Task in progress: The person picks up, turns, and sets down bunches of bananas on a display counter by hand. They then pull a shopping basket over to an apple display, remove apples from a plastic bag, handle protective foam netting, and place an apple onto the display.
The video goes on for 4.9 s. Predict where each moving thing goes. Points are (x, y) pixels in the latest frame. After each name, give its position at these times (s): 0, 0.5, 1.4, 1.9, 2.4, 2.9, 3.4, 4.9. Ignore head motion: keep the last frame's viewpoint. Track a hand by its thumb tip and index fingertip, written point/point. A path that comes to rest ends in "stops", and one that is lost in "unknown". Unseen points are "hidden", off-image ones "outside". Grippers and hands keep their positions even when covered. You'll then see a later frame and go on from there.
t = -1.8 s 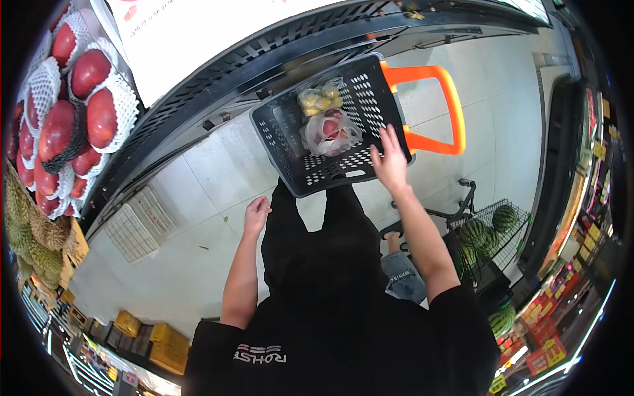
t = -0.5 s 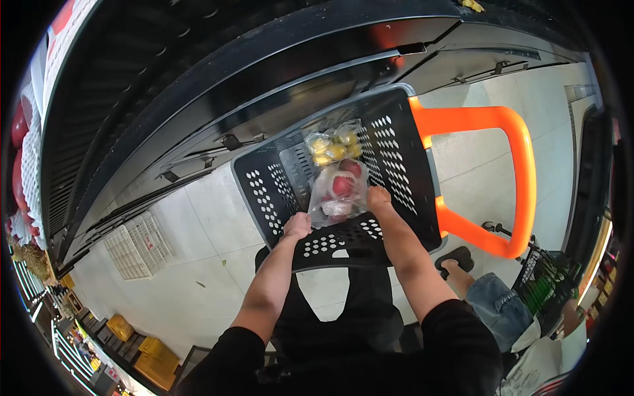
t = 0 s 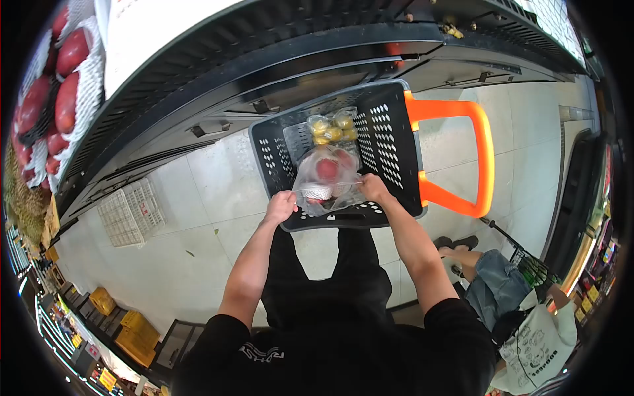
clear plastic bag of apples: (327, 181) (296, 299) hidden hidden hidden hidden hidden hidden
left hand: (293, 193)/(294, 203) (219, 345)/(236, 360) unknown
right hand: (358, 184)/(359, 184) (390, 300)/(385, 306) unknown

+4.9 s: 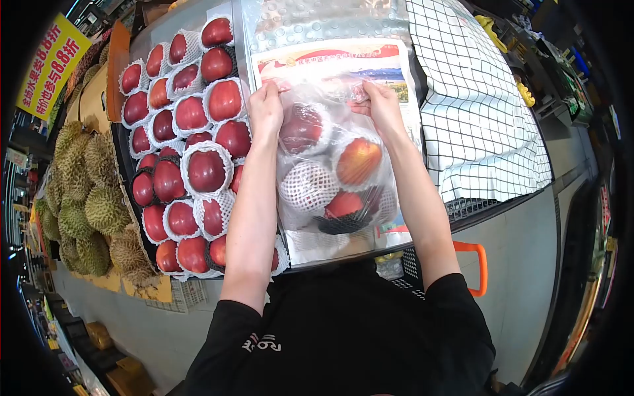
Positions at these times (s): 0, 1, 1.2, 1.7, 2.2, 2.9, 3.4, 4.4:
clear plastic bag of apples: (332, 158) (336, 183) (337, 183) (325, 190) (331, 192) (329, 192) stops
dark red apple in white foam net: (303, 128) (302, 142) (303, 142) (294, 143) stops
orange-red apple in white foam net: (359, 161) (360, 185) (352, 182) stops
left hand: (271, 81)/(283, 90) (276, 125)/(283, 133) (282, 127)/(289, 130) (296, 146)/(277, 136) (296, 147)/(274, 138) (279, 142)/(280, 134) (287, 142)/(283, 135) (291, 147)/(275, 133)
right hand: (365, 81)/(354, 89) (374, 116)/(372, 129) (384, 95)/(393, 94) (297, 122)/(296, 116) (309, 120)/(330, 127) (308, 140)/(299, 133) (304, 128)/(309, 134) (296, 150)/(287, 108)

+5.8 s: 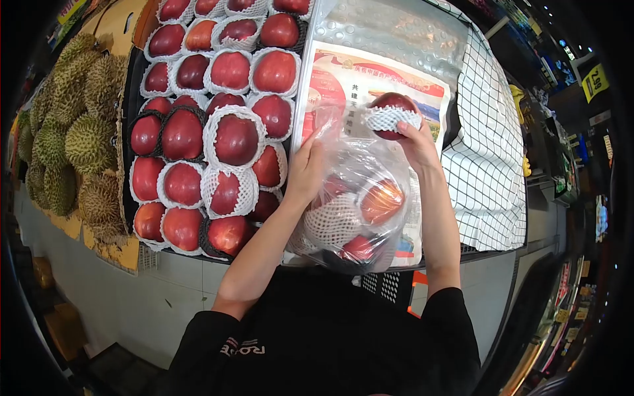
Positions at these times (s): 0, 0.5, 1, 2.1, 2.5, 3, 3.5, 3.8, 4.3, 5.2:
dark red apple in white foam net: (392, 116) (353, 202) (294, 241) (249, 279) (253, 284) (289, 280) (269, 303) (271, 313) (219, 288) (147, 86)
left hand: (317, 144)/(321, 130) (315, 233)/(308, 148) (232, 231)/(289, 201) (197, 243)/(253, 243) (246, 312)/(248, 249) (266, 332)/(239, 245) (277, 345)/(218, 269) (275, 340)/(240, 284) (211, 315)/(188, 256) (147, 156)/(135, 128)
right hand: (396, 124)/(401, 99) (344, 240)/(410, 162) (280, 280)/(346, 198) (265, 301)/(279, 261) (240, 317)/(270, 257) (288, 314)/(307, 238) (286, 338)/(287, 251) (289, 340)/(272, 272) (237, 315)/(202, 249) (148, 110)/(134, 63)

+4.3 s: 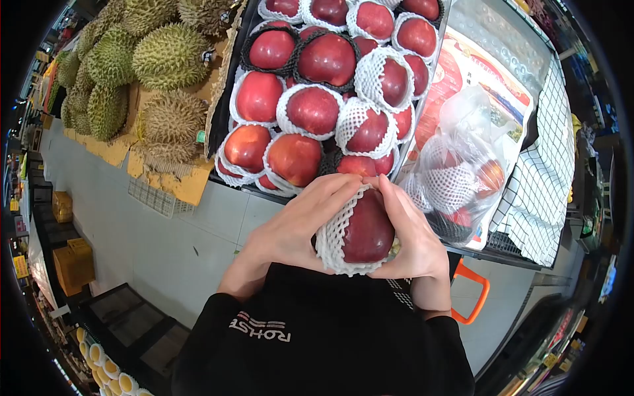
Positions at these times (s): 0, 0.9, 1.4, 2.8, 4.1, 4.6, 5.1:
clear plastic bag of apples: (456, 173) (456, 173) (456, 173) (463, 183) (452, 192) (456, 192) (457, 181)
dark red apple in white foam net: (358, 230) (286, 3) (284, 10) (292, 10) stops
orange-red apple in white foam net: (489, 178) (489, 178) (489, 178) (489, 178) (495, 172) (496, 171) (489, 139)
left hand: (340, 263)/(363, 181) (275, 69)/(269, 35) (274, 65)/(268, 34) (518, 127)/(524, 117) (496, 188)/(499, 167) (502, 190)/(499, 167) (500, 142)/(491, 113)
right hand: (371, 263)/(378, 175) (284, 24)/outside (283, 27)/outside (495, 201)/(504, 194) (486, 199)/(502, 184) (488, 199)/(499, 186) (489, 194)/(499, 183)

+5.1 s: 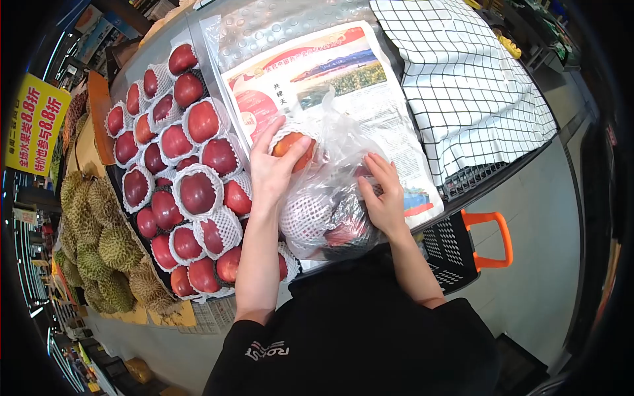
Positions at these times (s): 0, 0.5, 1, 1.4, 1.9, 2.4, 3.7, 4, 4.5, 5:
clear plastic bag of apples: (332, 193) (326, 195) (230, 225) stops
orange-red apple in white foam net: (294, 149) (221, 171) (265, 249) (252, 263) (223, 277) (216, 275) (210, 279) (202, 281) (202, 277) (167, 247)
left hand: (304, 139)/(283, 119) (171, 197)/(189, 161) (217, 231)/(239, 216) (213, 252)/(243, 232) (217, 315)/(195, 245) (205, 303)/(203, 254) (181, 277)/(210, 256) (161, 280)/(184, 246) (172, 285)/(188, 245) (147, 257)/(149, 233)
right hand: (361, 182)/(366, 159) (367, 173)/(370, 153) (269, 292)/(264, 201) (234, 316)/(247, 207) (217, 280)/(227, 233) (213, 295)/(227, 250) (217, 303)/(178, 258) (210, 311)/(180, 253) (208, 311)/(183, 244) (170, 273)/(131, 227)

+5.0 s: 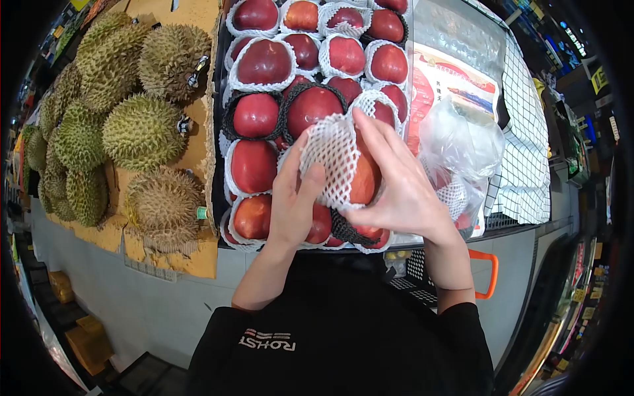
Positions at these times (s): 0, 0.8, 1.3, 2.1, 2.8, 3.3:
clear plastic bag of apples: (458, 163) (458, 163) (458, 163) (458, 163) (462, 186) (475, 180)
orange-red apple in white foam net: (341, 164) (272, 15) (273, 18) (289, 19) stops
left hand: (318, 165)/(310, 131) (280, 94)/(259, 64) (285, 97)/(265, 65) (388, 202)/(394, 176) (448, 221)/(452, 178) (458, 215)/(434, 177)
right hand: (353, 203)/(359, 108) (262, 24)/outside (272, 16)/outside (412, 164)/(423, 132) (500, 154)/(500, 142) (475, 206)/(471, 192)

